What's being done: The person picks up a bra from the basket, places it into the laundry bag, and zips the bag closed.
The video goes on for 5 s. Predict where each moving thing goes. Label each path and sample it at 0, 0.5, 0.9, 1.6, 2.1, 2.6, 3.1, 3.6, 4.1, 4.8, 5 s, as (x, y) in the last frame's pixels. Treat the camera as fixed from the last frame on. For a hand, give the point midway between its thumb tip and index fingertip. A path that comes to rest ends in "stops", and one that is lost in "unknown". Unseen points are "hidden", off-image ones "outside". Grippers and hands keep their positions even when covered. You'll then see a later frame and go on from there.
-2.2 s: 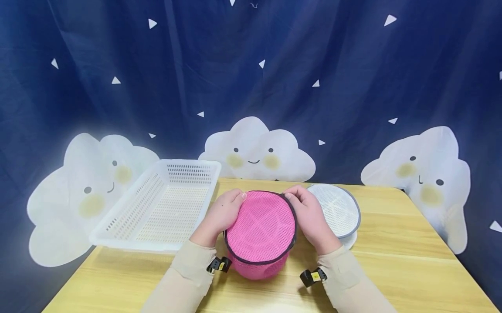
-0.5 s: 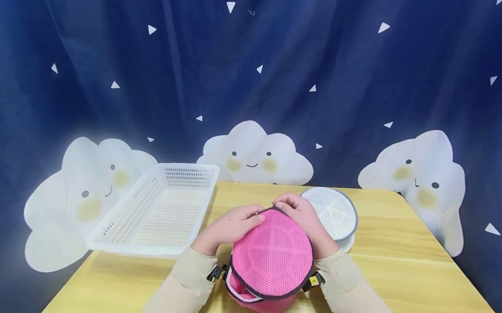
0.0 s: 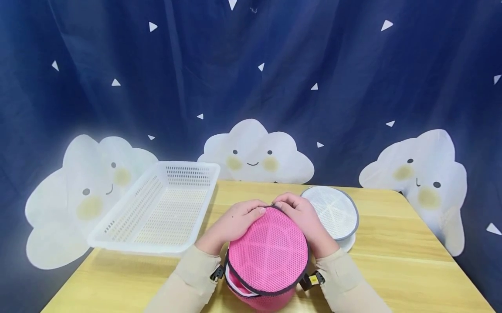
pink mesh laundry bag: (267, 256) (261, 251) (259, 244) (256, 225) (263, 230) (264, 240) (264, 248) (263, 251) (263, 250) (258, 239) (257, 235)
left hand: (267, 211) (259, 208) (252, 203) (235, 191) (245, 195) (258, 202) (264, 209) (267, 214) (265, 213) (254, 203) (248, 198)
right hand: (275, 204) (275, 203) (277, 200) (284, 197) (287, 194) (283, 197) (280, 200) (276, 202) (276, 204) (280, 200) (282, 199)

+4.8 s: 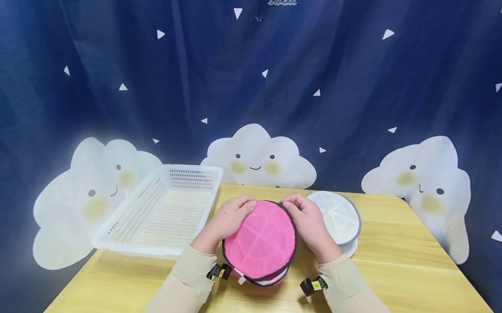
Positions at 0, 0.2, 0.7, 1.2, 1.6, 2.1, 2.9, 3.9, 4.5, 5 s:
pink mesh laundry bag: (260, 242) (258, 238) (255, 226) (265, 232) (265, 237) (264, 251) (263, 255) (257, 232) (260, 227) (266, 234)
left hand: (256, 206) (251, 201) (242, 193) (254, 198) (260, 203) (268, 211) (264, 217) (245, 197) (244, 194) (255, 205)

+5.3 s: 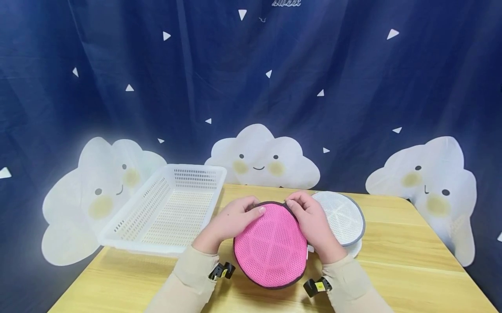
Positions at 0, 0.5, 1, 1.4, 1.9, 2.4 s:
pink mesh laundry bag: (271, 244) (269, 253) (268, 249) (264, 238) (264, 232) hidden
left hand: (263, 211) (269, 213) (265, 210) (255, 200) (251, 196) unknown

